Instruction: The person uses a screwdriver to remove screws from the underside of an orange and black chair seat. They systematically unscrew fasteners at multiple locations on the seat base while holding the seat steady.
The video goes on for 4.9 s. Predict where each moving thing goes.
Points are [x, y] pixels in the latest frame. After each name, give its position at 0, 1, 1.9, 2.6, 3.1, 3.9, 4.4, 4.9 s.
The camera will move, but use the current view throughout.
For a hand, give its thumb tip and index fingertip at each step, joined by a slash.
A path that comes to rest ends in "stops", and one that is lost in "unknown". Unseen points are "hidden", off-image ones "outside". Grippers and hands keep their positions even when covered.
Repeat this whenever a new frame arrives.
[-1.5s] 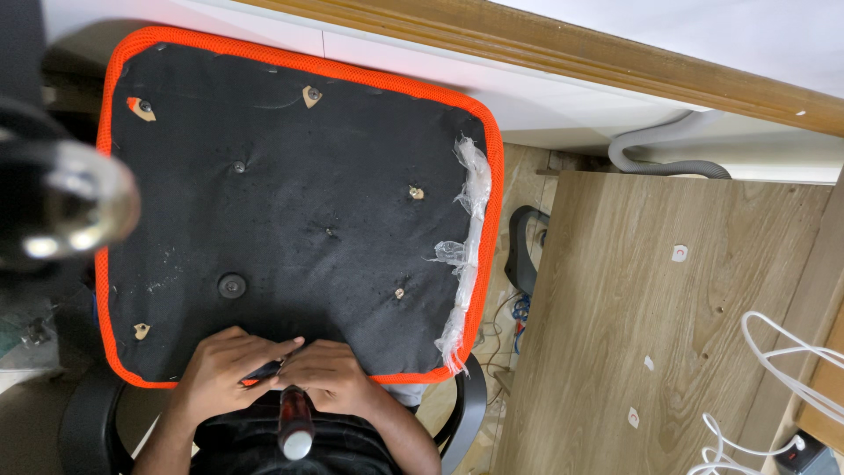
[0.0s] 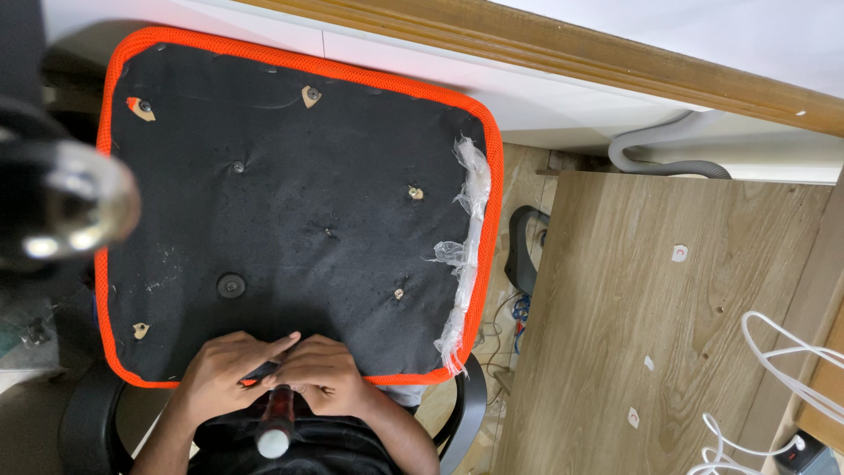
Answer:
red and black screwdriver with silver cap: [278, 414] [279, 408] [299, 413] [289, 425] [261, 423] [282, 427] [293, 419] [294, 403]

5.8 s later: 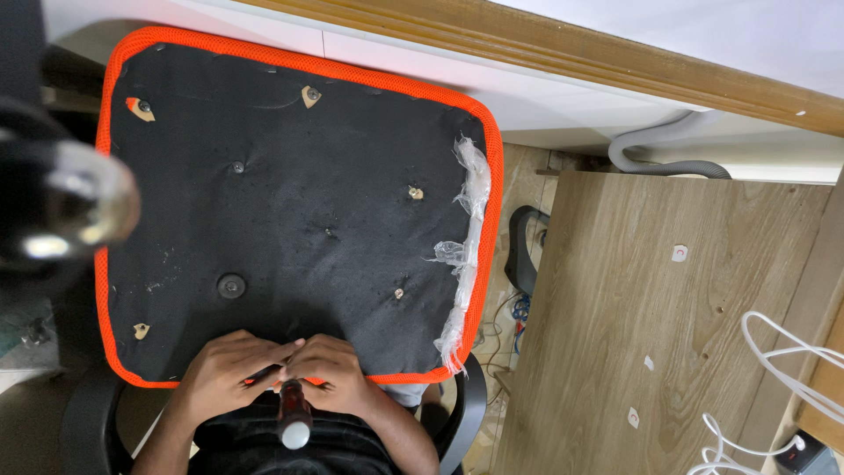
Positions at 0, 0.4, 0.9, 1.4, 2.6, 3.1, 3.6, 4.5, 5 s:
red and black screwdriver with silver cap: [293, 406] [293, 395] [291, 394] [305, 394] [306, 407] [298, 398] [303, 396] [304, 400] [303, 405]
right hand: [278, 384]/[286, 374] [286, 379]/[292, 371] [292, 367]/[283, 369] [290, 383]/[280, 372] [274, 397]/[290, 375] [291, 370]/[286, 370] [296, 368]/[283, 370] [283, 385]/[287, 370] [284, 383]/[292, 371]

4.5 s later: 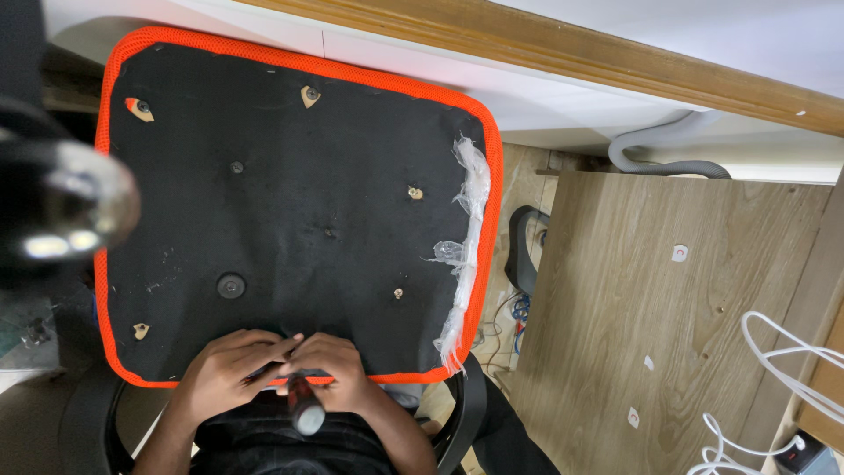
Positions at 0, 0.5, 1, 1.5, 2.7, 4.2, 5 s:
red and black screwdriver with silver cap: [303, 400] [303, 405] [302, 400] [302, 404] [250, 398] [263, 438] [256, 439]
left hand: [287, 369]/[292, 343] [286, 371]/[294, 339] [285, 369]/[292, 344] [277, 364]/[293, 339] [272, 396]/[278, 356] [276, 373]/[283, 366] [276, 379]/[287, 364]
right hand: [283, 385]/[286, 370] [284, 383]/[292, 371] [297, 369]/[288, 369] [285, 374]/[298, 370] [215, 455]/[238, 430] outside/[261, 461] outside/[250, 469]

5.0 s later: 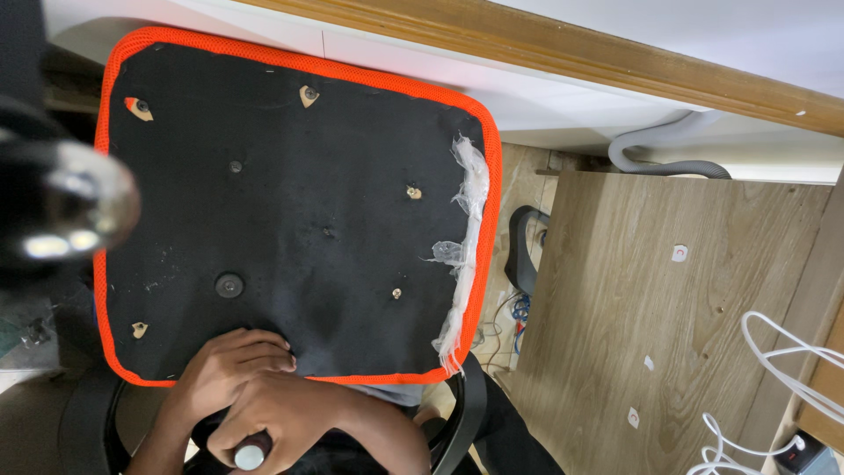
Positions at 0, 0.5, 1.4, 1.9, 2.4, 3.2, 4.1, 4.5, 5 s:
red and black screwdriver with silver cap: [257, 438] [266, 443] [285, 436] [286, 436] [299, 395] [211, 336] [192, 388] [198, 342] [176, 347]
left hand: [277, 378]/[288, 363] [277, 370]/[290, 363] [280, 371]/[286, 359] [205, 304]/[209, 276] [222, 300]/[228, 278] [221, 309]/[216, 291] [220, 318]/[225, 292] [216, 316]/[220, 303] [168, 345]/[224, 295]
right hand: outside/[252, 469] outside/[251, 458] [235, 468]/[273, 451] [237, 469]/[278, 451] [249, 395]/[282, 402] [158, 323]/[191, 341] [143, 406]/[179, 395] [145, 341]/[161, 345] [112, 371]/[161, 358]

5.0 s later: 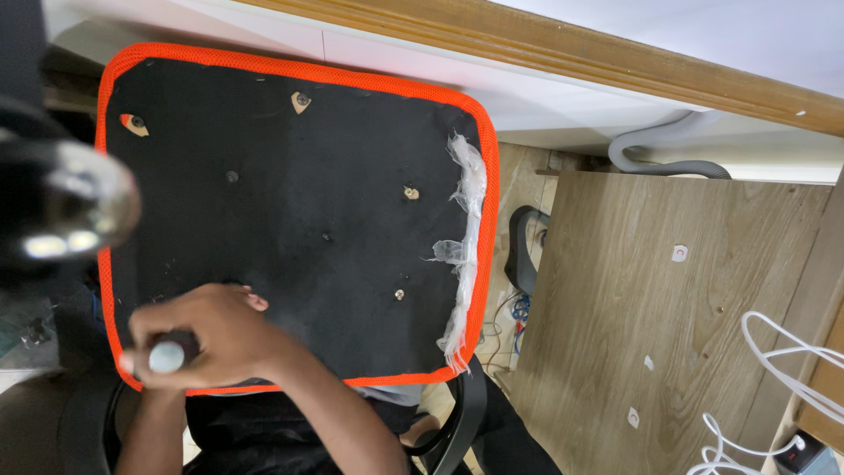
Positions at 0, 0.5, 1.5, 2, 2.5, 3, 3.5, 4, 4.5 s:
red and black screwdriver with silver cap: [177, 346] [180, 358] [175, 360] [181, 369] [174, 349] [205, 357] [164, 363] [199, 356] [171, 360]
left hand: [169, 343]/[225, 294] [174, 345]/[232, 302] [187, 339]/[243, 307] [177, 343]/[230, 309] [215, 321]/[238, 289] [229, 304]/[193, 262] [198, 313]/[214, 283] [246, 303]/[221, 282] [224, 336]/[211, 299]
right hand: [113, 369]/[162, 356] [97, 376]/[164, 382] [135, 382]/[157, 378] [137, 373]/[154, 370] [128, 374]/[146, 343] [155, 371]/[179, 364] [110, 348]/[153, 309] [168, 365]/[177, 360] [146, 391]/[157, 369]

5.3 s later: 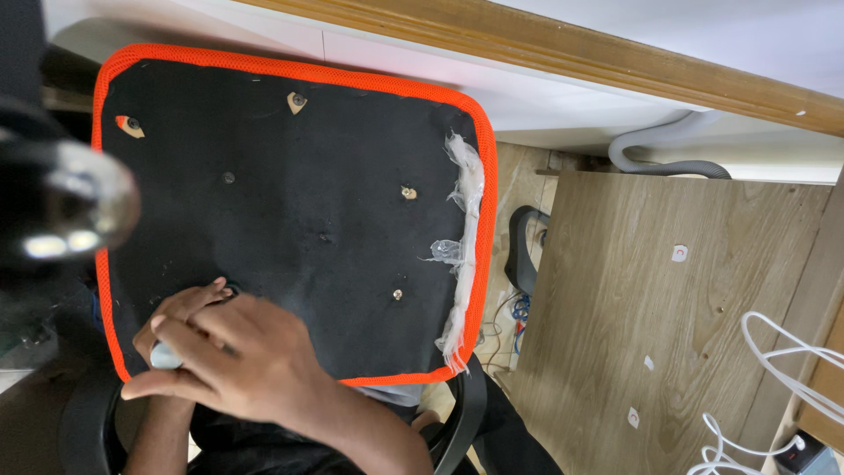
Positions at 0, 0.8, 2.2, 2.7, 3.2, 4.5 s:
red and black screwdriver with silver cap: [175, 347] [191, 349] [196, 349] [197, 346] [199, 342] [204, 346]
left hand: [219, 325]/[223, 304] [219, 313]/[219, 286] [224, 323]/[227, 313] [230, 314]/[226, 305] [199, 355]/[198, 375] [217, 303]/[211, 268]
right hand: [127, 402]/[168, 335] [146, 339]/[143, 333] [182, 331]/[200, 313] [136, 363]/[172, 355] [177, 312]/[200, 299] [181, 351]/[190, 339]

